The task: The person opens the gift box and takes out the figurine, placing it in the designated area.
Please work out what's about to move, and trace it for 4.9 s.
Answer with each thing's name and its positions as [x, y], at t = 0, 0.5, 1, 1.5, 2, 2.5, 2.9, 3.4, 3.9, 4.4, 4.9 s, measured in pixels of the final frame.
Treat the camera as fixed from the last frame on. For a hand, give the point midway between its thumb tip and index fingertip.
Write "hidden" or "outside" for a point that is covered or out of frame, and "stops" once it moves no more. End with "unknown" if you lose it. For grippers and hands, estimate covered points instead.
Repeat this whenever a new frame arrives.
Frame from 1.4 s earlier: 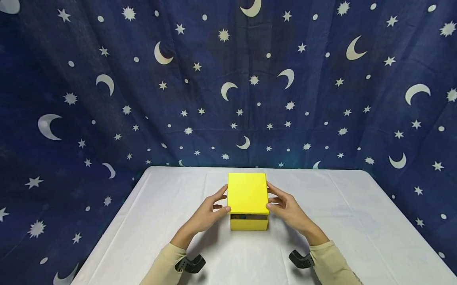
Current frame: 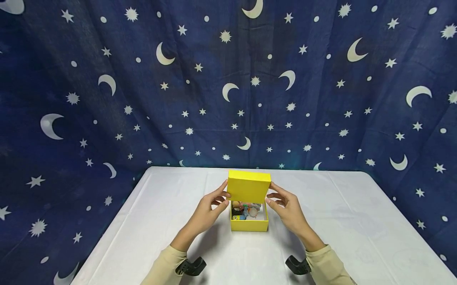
yellow square box lid: [249, 187] [248, 187] [248, 189] [248, 190] [248, 189] [246, 190] [239, 194] [231, 198] [223, 202] [212, 207] [202, 212]
left hand: [229, 191] [229, 190] [227, 191] [229, 195] [230, 193] [227, 194] [220, 197] [212, 200] [203, 204] [192, 210] [181, 214]
right hand: [269, 191] [276, 186] [272, 191] [270, 193] [270, 191] [267, 192] [261, 196] [253, 202] [244, 206] [235, 212] [222, 217]

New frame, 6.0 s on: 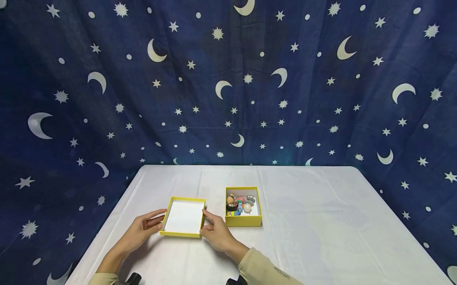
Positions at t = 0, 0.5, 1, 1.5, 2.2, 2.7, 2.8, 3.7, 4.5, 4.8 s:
left hand: [165, 219] [166, 219] [166, 221] [165, 217] [165, 202] [177, 198] [179, 196] [205, 183] [224, 195] [227, 199]
right hand: [202, 222] [200, 223] [200, 224] [200, 222] [199, 215] [211, 210] [214, 208] [237, 193] [239, 197] [237, 202]

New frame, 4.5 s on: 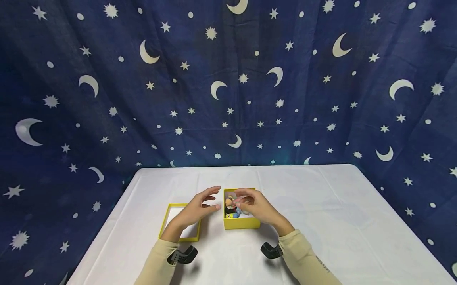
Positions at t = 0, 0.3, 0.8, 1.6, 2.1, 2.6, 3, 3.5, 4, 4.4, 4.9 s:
left hand: [222, 197] [225, 202] [229, 208] stops
right hand: [238, 199] [235, 204] [236, 213] [238, 216] [239, 217] [238, 217] [237, 216] [237, 218] [237, 217] [235, 214] [235, 208]

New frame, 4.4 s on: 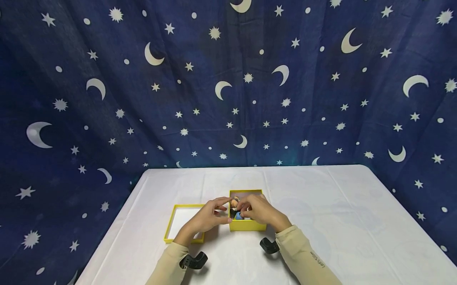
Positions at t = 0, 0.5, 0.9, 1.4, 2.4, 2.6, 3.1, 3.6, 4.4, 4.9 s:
yellow and blue Minion figurine: [239, 216] [241, 213] [245, 207] [258, 187] [275, 178] [279, 176] [282, 179] [284, 181] [282, 193] [283, 194]
right hand: [240, 215] [240, 209] [244, 199] [260, 181] [278, 179] [282, 175] [283, 174] [286, 177] [284, 191] [285, 194]

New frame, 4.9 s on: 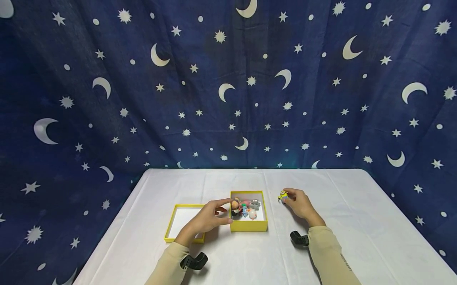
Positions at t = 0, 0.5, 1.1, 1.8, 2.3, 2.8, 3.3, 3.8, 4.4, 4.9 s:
right hand: [285, 196] [286, 195] [288, 192] [284, 186] [273, 188] [262, 193] [253, 197] [243, 205] [237, 213] [237, 214]

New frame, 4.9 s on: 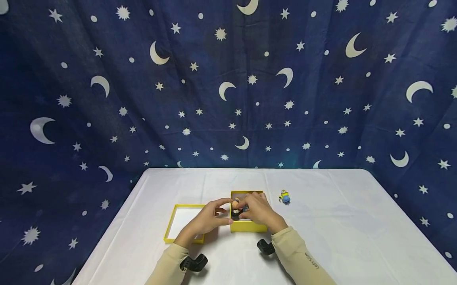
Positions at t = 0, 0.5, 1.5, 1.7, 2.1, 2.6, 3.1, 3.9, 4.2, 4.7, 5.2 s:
black figurine with white face: [236, 213] [237, 213] [250, 197] [254, 195] [267, 188] [278, 180] [287, 180] [299, 184] [300, 188] [298, 194] [298, 195]
right hand: [237, 215] [235, 217] [251, 196] [254, 193] [267, 184] [277, 176] [288, 175] [300, 179] [301, 183] [299, 190] [299, 192]

